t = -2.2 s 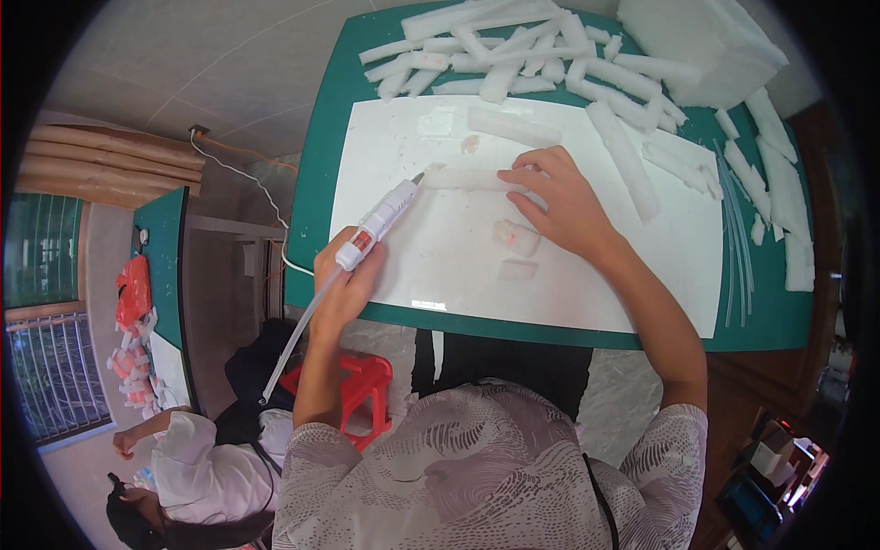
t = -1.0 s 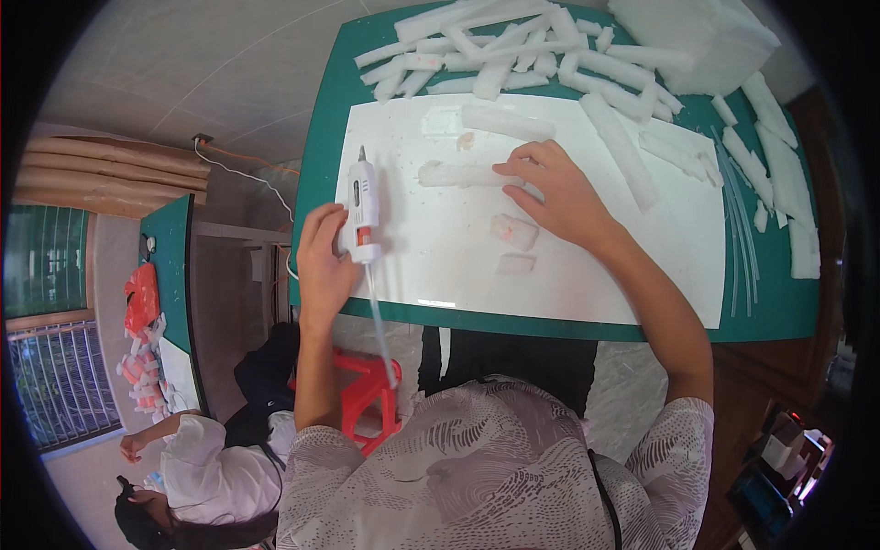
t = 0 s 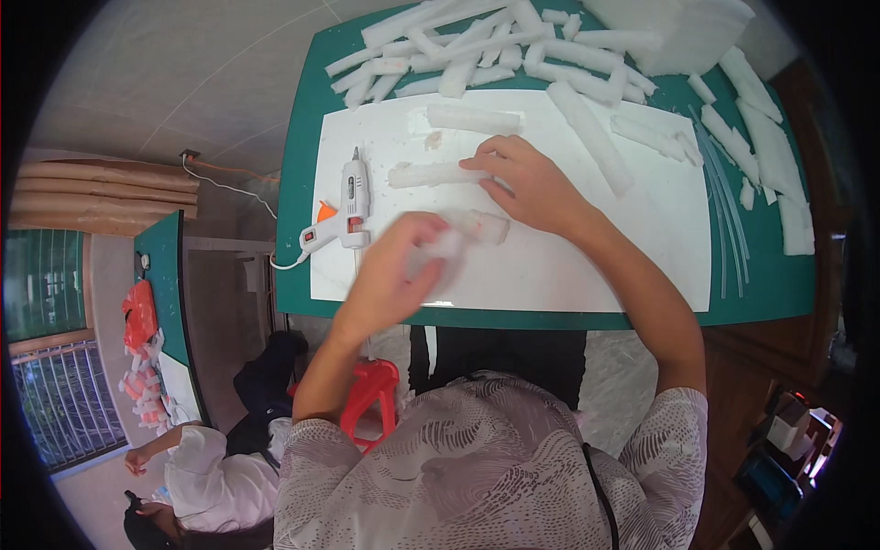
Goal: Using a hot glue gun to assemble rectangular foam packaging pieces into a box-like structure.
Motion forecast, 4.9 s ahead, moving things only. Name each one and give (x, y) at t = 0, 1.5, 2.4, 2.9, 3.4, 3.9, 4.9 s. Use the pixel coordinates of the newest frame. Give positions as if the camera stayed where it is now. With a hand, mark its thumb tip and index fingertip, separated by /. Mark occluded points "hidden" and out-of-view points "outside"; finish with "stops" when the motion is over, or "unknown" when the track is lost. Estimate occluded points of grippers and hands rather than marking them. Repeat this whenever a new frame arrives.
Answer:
small white foam block: (443, 245) (390, 173) (388, 175) (387, 172) (385, 172) (385, 172) hidden
small pink-stained foam block: (484, 225) (484, 225) (529, 122) stops
left hand: (446, 268)/(443, 246) (387, 185)/(387, 162) (392, 185)/(391, 166) (394, 184)/(392, 159) (392, 183)/(391, 161) (393, 183)/(394, 163) (391, 192)/(397, 168)
right hand: (489, 182)/(471, 169) (487, 183)/(471, 170) (544, 130)/(531, 121) (497, 176)/(482, 159) (495, 179)/(482, 164) (496, 183)/(483, 168) (496, 193)/(483, 176)

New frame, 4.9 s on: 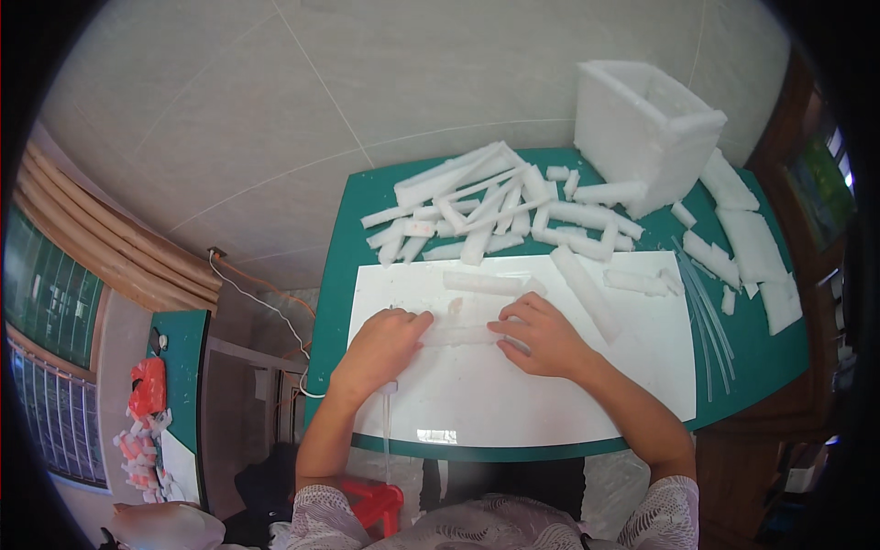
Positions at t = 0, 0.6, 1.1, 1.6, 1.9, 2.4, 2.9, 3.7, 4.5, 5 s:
white hot glue gun: (388, 365) (388, 365) (388, 365) (388, 365) (388, 365) (388, 365) (388, 365) (388, 365) (374, 355) (437, 389)
rough white foam strip: (462, 335) (466, 333) (467, 334) (468, 335) (470, 336) (475, 331) (480, 335) (480, 334) (470, 330) (468, 330)
left hand: (417, 343)/(422, 323) (419, 334)/(429, 318) (421, 341)/(428, 324) (417, 344)/(424, 325) (418, 342)/(428, 325) (427, 340)/(436, 323) (434, 346)/(444, 326) (379, 326)/(384, 296) (353, 383)/(356, 359) (425, 404)/(428, 384)
right hand: (506, 346)/(495, 331) (508, 343)/(497, 328) (505, 348)/(497, 326) (501, 347)/(499, 330) (503, 347)/(504, 329) (511, 341)/(512, 324) (519, 346)/(518, 327) (514, 343)/(516, 325) stops

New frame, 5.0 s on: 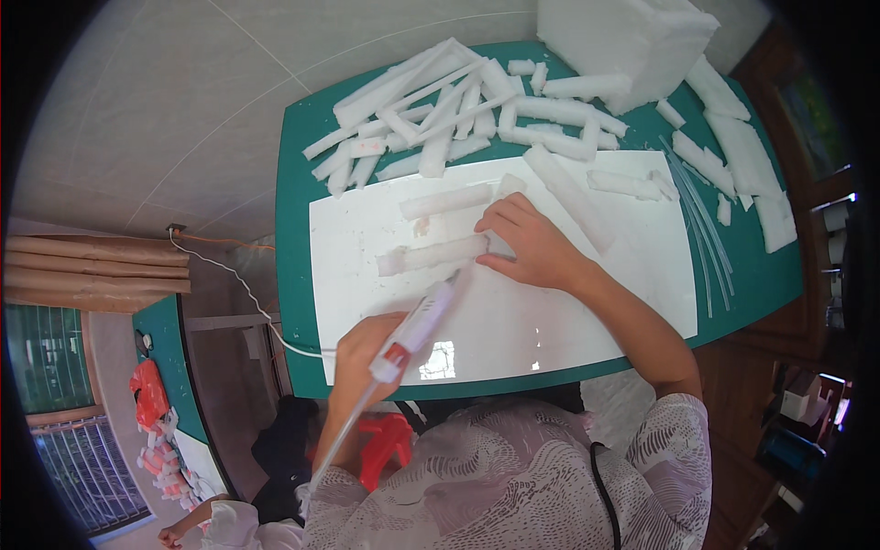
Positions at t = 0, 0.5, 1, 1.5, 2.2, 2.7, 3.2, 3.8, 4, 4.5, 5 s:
white hot glue gun: (417, 327) (439, 294) (441, 295) (440, 303) (331, 299) (348, 242) (335, 231) stops
small pink-stained foam block: (510, 186) (510, 186) (510, 186) (510, 186) (510, 186) (510, 186) (510, 186) (508, 202) (511, 201) (491, 225) (488, 236)
left hand: (406, 345)/(406, 323) (425, 321)/(421, 303) (430, 317)/(421, 307) (428, 324)/(419, 313) (335, 320)/(325, 302) (333, 282)/(329, 247) (400, 271)/(396, 238) stops
right hand: (485, 261)/(486, 237) (482, 265)/(488, 243) (482, 264)/(487, 242) (482, 264)/(487, 242) (489, 261)/(493, 240) (486, 262)/(489, 240) (494, 256)/(491, 235) (535, 206)/(514, 191) (535, 212)/(519, 192) (501, 243)/(495, 207) (499, 253)/(484, 221)

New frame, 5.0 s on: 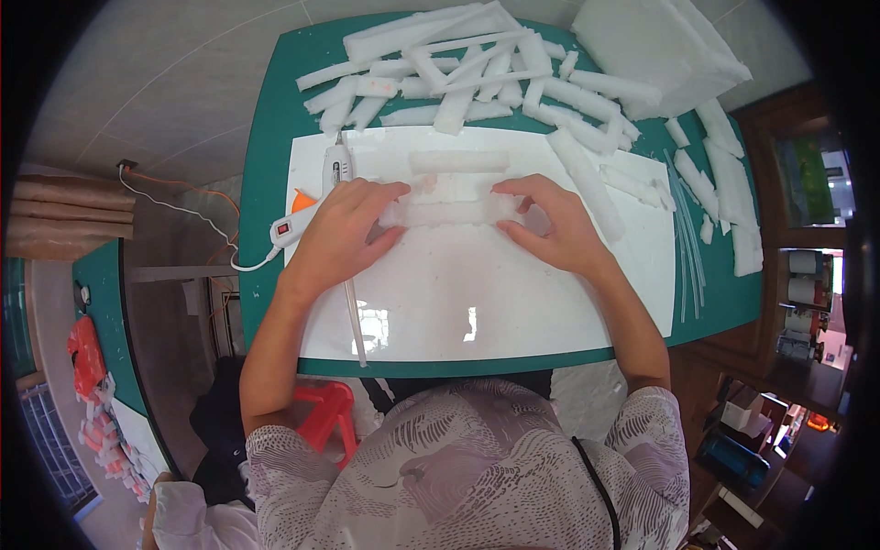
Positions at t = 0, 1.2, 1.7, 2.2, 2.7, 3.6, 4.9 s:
left hand: (394, 233)/(402, 192) (394, 233)/(402, 192) (395, 231)/(401, 193) (395, 231)/(400, 192) (395, 232)/(400, 192) (393, 233)/(400, 191) (343, 221)/(344, 167)

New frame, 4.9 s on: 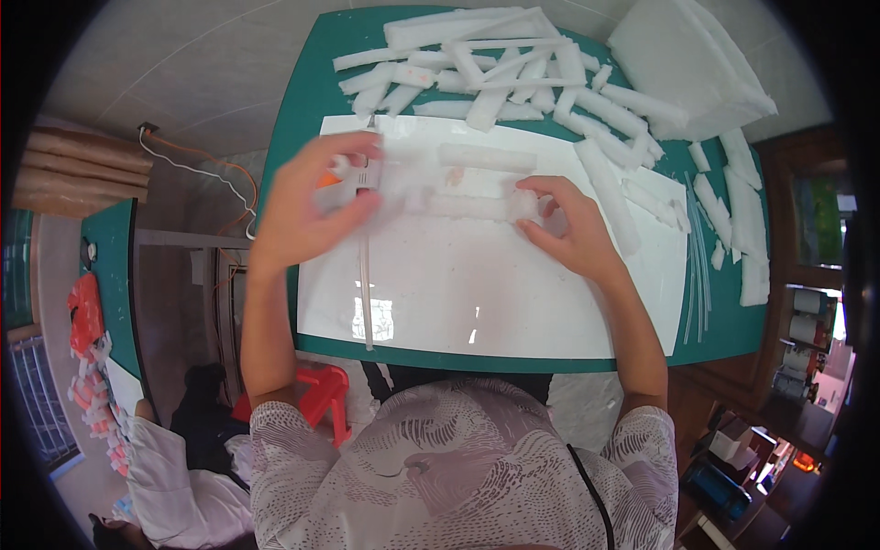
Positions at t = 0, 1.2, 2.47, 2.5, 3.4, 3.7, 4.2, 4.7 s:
white hot glue gun: (364, 176) (339, 197) (441, 225) (442, 225) (360, 220) (343, 227) (348, 226) (347, 234)
small pink-stained foam block: (523, 205) (507, 201) (500, 202) (500, 202) (504, 204) stops
left hand: (368, 201)/(375, 148) (317, 247)/(324, 202) (397, 257)/(400, 247) (398, 256)/(401, 246) (324, 256)/(334, 234) (309, 265)/(316, 231) (310, 259)/(313, 250) (309, 266)/(307, 257)
right hand: (524, 226)/(521, 187) (511, 223)/(506, 186) stops

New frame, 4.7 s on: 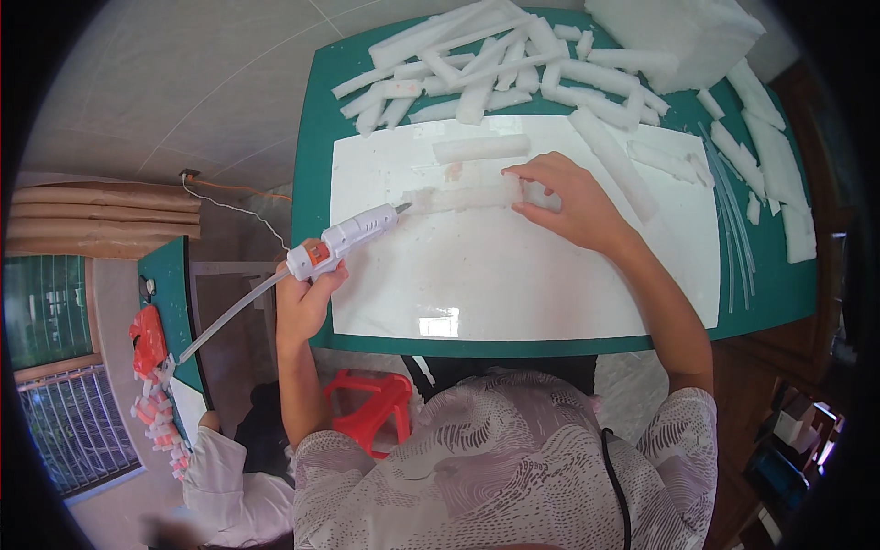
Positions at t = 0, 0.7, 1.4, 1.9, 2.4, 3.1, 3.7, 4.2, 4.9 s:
white hot glue gun: (346, 238) (328, 230) (401, 220) stops
smooth white foam strip: (481, 148) (481, 148) (481, 148) (494, 135) (475, 169) (472, 184) (479, 182) (453, 176) (451, 181)
left hand: (337, 273)/(335, 265) (329, 260)/(326, 247) (348, 228)/(348, 199) (494, 151)/(502, 128) (478, 187)/(486, 154) (472, 202)/(491, 178) (474, 201)/(495, 173) (403, 172)/(408, 146) (401, 217)/(395, 183)
right hand: (520, 208)/(509, 175) (520, 207)/(508, 175) (518, 207)/(508, 174) (509, 208)/(499, 179) (509, 209)/(500, 178) (512, 208)/(502, 177) (511, 205)/(497, 159) (515, 208)/(500, 170) (518, 209)/(500, 171)

